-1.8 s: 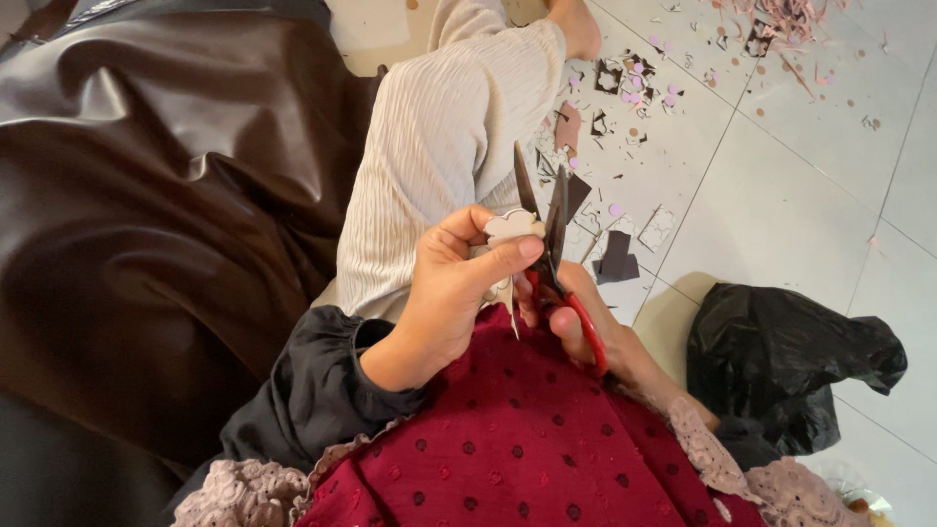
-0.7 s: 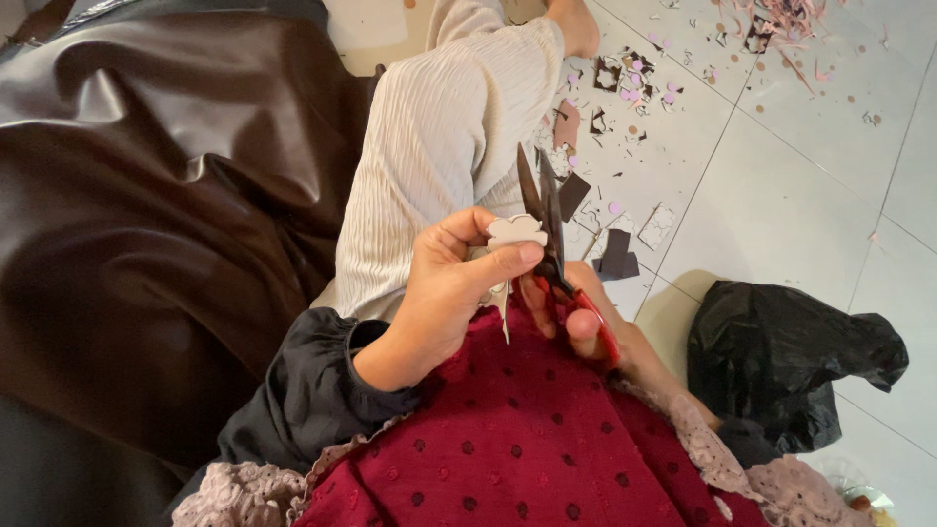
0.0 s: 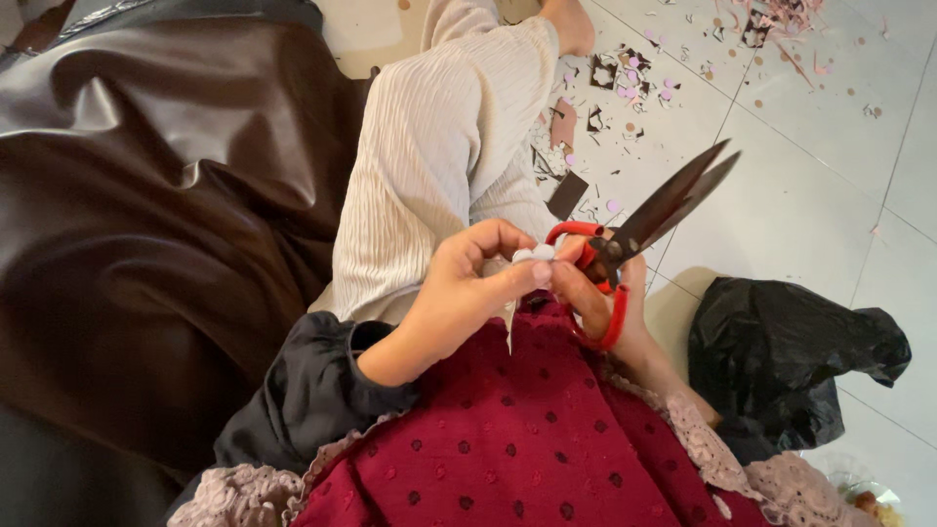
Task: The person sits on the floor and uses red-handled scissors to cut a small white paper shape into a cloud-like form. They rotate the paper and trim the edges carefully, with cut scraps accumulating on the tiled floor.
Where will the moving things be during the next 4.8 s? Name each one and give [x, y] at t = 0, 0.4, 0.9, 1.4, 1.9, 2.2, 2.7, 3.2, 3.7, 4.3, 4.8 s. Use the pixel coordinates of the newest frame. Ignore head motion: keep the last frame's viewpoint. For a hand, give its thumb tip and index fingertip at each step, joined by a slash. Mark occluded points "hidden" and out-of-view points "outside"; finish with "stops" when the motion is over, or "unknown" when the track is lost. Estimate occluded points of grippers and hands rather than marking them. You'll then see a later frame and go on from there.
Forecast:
red-handled scissors: [615, 252] [582, 247] [572, 285] [566, 290] [566, 293] [567, 296] [581, 299] [583, 303] [589, 309] [605, 297] [612, 289]
white cloud-shaped cutout: [534, 255] [495, 216] [488, 212] [493, 214] [494, 219] [493, 222] [492, 228] [494, 232] [497, 237] [488, 231] [493, 241]
left hand: [538, 268]/[537, 261] [496, 227]/[495, 213] [492, 228]/[493, 205] [498, 230]/[498, 207] [499, 233]/[499, 210] [497, 237]/[498, 217] [494, 238]/[499, 222] [497, 242]/[505, 229] [502, 245]/[510, 237] [489, 243]/[503, 226] [487, 250]/[498, 233]
right hand: [558, 268]/[562, 269] [555, 279]/[554, 260] [553, 324]/[564, 316] [545, 326]/[562, 328] [549, 324]/[571, 330] [551, 332]/[576, 335] [577, 346]/[582, 329] [574, 347]/[586, 333] [575, 355]/[597, 335] [598, 349]/[601, 316] [604, 345]/[612, 301]

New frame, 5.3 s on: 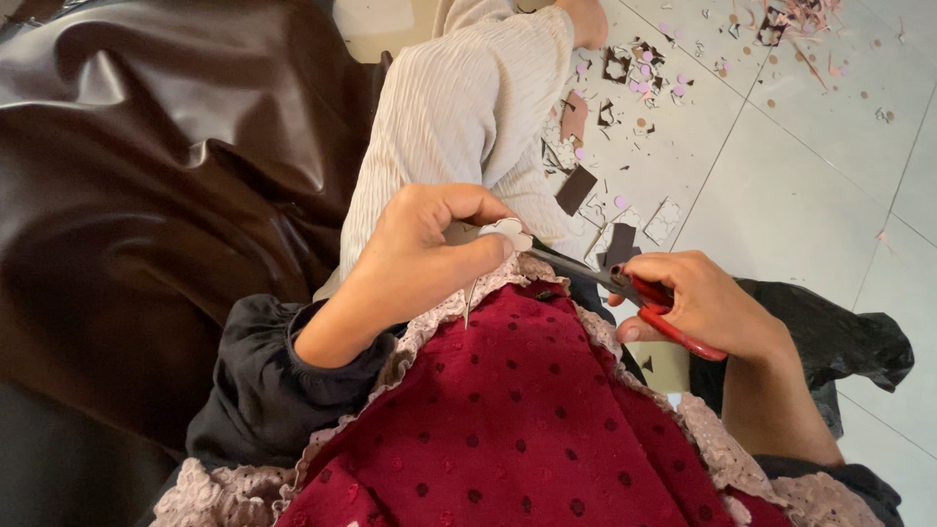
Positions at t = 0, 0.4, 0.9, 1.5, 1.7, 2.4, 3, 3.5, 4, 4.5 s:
red-handled scissors: [621, 285] [623, 287] [624, 287] [650, 267] [661, 230] [673, 225] [569, 250] [585, 274] [578, 287] [584, 294]
white cloud-shaped cutout: [508, 234] [507, 232] [510, 235] [506, 216] [545, 255] [547, 232] [509, 218] [470, 195] [482, 210] [484, 216]
left hand: [510, 244]/[520, 236] [509, 241]/[518, 234] [506, 242]/[515, 232] [510, 227]/[519, 213] [548, 257]/[545, 231] [542, 239]/[540, 226] [511, 220]/[515, 203] [484, 208]/[485, 186] [501, 224]/[499, 206] [503, 232]/[504, 209]
right hand: [613, 344]/[625, 298] [616, 348]/[625, 299] [615, 344]/[629, 297] [634, 321]/[631, 285] [613, 295]/[623, 259] [574, 250]/[605, 238] [550, 303]/[539, 266] [569, 333]/[576, 292] [563, 356]/[576, 308] [575, 352]/[594, 321]

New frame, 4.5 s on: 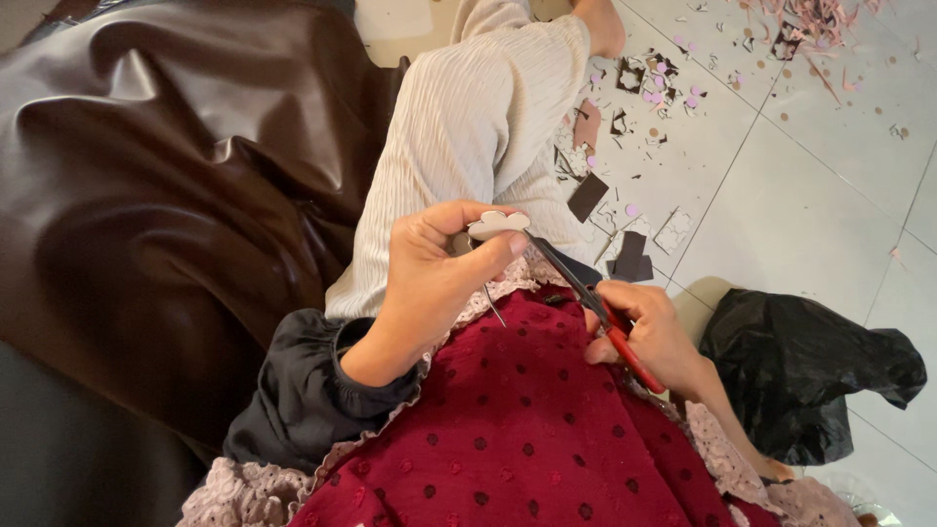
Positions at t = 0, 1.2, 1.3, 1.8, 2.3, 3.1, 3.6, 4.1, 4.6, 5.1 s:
red-handled scissors: [593, 303] [609, 304] [607, 304] [603, 307] [612, 306] [654, 216] [640, 216] [644, 195] [634, 198] [631, 229]
white cloud-shaped cutout: [499, 225] [507, 221] [508, 221] [512, 221] [510, 214] [516, 222] [546, 233] [556, 239] [552, 230] [564, 268]
left hand: [517, 241]/[519, 219] [505, 231]/[509, 216] [504, 233]/[510, 214] [510, 237]/[513, 217] [505, 231]/[509, 211] [515, 231]/[514, 223] [536, 242]/[533, 236] [527, 246]/[528, 256] [529, 237]/[534, 239] [540, 274]/[536, 276]
right hand: [583, 360]/[602, 330] [602, 362]/[604, 320] [599, 362]/[601, 320] [593, 359]/[600, 336] [603, 361]/[612, 331] [569, 257]/[606, 252] [568, 249]/[598, 242] [581, 233]/[602, 227] [579, 236]/[601, 231] [580, 272]/[605, 264]

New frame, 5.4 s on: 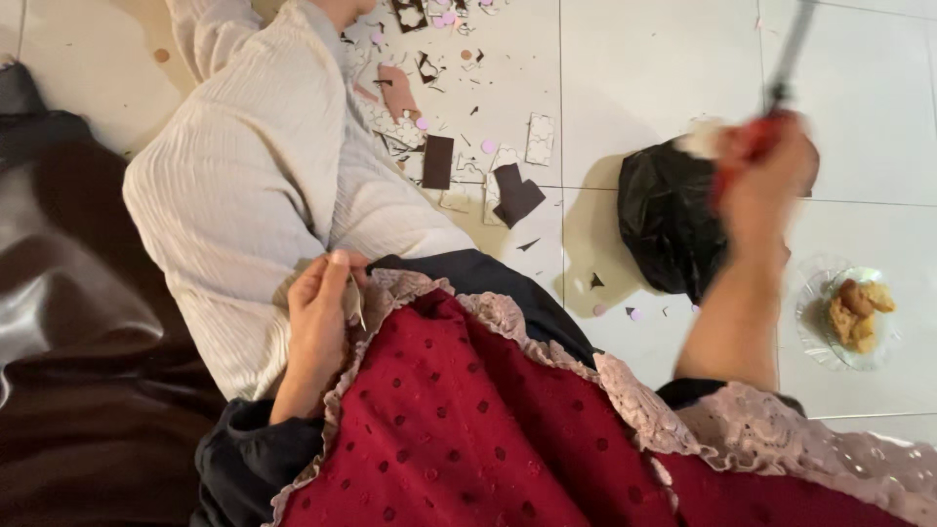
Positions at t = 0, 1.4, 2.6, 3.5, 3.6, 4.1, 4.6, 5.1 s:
red-handled scissors: [773, 105] [641, 179] [769, 146] [535, 122] [528, 131] [536, 128] [529, 139] [541, 105]
white square with flower outline: [353, 300] [359, 266] [360, 258] [365, 257] [368, 258] [371, 255] [372, 253] [370, 246]
black plastic bag: [676, 217] [701, 217] [702, 209] [717, 208] stops
dark brown rectangle with pale backing: [509, 187] [509, 187] [509, 187] [509, 187] [519, 185] [518, 189] [517, 189] [479, 124]
left hand: [342, 261]/[362, 267] [362, 261]/[357, 251] [363, 257]/[361, 248] [366, 256]/[365, 245] [367, 254]/[365, 244] [371, 252]/[369, 240] [374, 250]/[371, 239] [366, 245]/[365, 232]
right hand: [770, 127]/[761, 136] [626, 193]/[653, 173] [745, 164]/[755, 166] [511, 125]/[529, 108] [505, 130]/[523, 115] [518, 132]/[538, 113] [518, 142]/[533, 117] [497, 151]/[519, 136]

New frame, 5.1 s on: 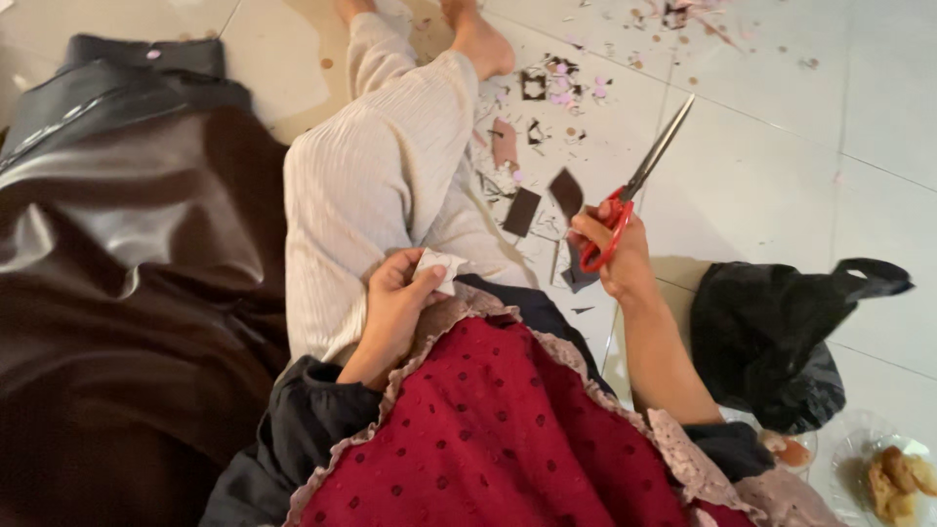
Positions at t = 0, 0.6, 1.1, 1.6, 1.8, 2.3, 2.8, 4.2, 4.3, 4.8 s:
red-handled scissors: [627, 195] [517, 227] [520, 214] [526, 229] [544, 233] [485, 296] [482, 309] [483, 331] [482, 333] [500, 333]
white square with flower outline: [439, 269] [400, 283] [388, 288] [371, 295] [362, 299] [413, 271] [417, 276] [420, 308] [418, 305] [419, 319]
dark brown rectangle with pale backing: [567, 195] [457, 265] [455, 261] [450, 265] hidden hidden hidden hidden hidden hidden
left hand: [437, 267]/[438, 256] [395, 284]/[408, 266] unknown
right hand: [575, 222]/[599, 215] [494, 266]/[504, 261] [491, 257]/[508, 252] [494, 266]/[505, 251] [518, 283]/[507, 255] [493, 368]/[469, 312] [499, 375]/[463, 322] [524, 390]/[499, 354] [518, 387]/[495, 352] [552, 391]/[511, 349]

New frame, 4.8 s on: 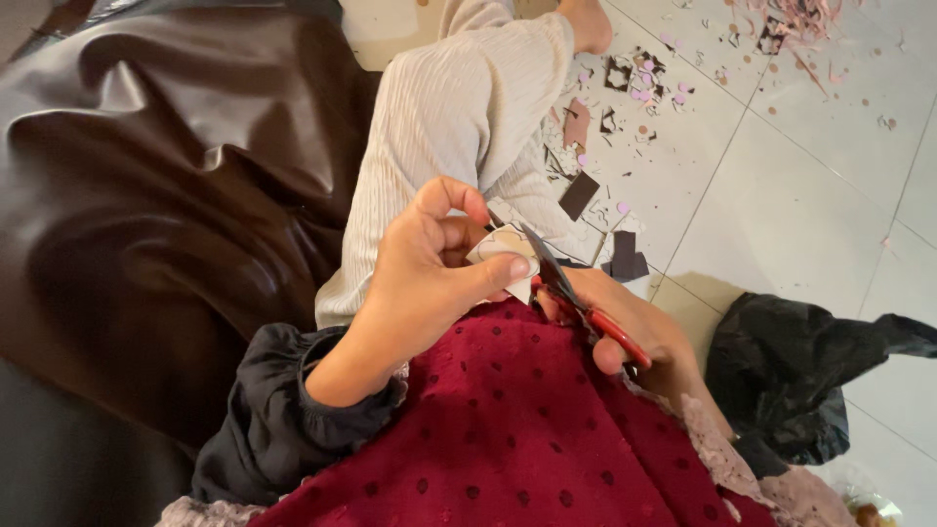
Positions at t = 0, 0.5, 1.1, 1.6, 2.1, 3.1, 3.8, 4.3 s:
red-handled scissors: [568, 296] [569, 292] [555, 281] [559, 285] [558, 286] [571, 296] [563, 292] [562, 285]
white square with flower outline: [505, 259] [505, 256] [513, 236] [530, 241] [535, 250] [529, 264] [503, 261] [506, 245]
left hand: [521, 261]/[484, 223] [521, 256]/[484, 221] [522, 230]/[508, 218] [521, 236]/[505, 244] [525, 242]/[511, 253] [527, 258]/[512, 258] [518, 245]/[511, 239] [528, 252]/[512, 229]
right hand: [626, 356]/[563, 318] [625, 355]/[563, 313] [611, 336]/[535, 296] [608, 337]/[535, 301] [584, 335]/[537, 314] [549, 298]/[563, 315] [607, 350]/[564, 315] [543, 296]/[559, 310]

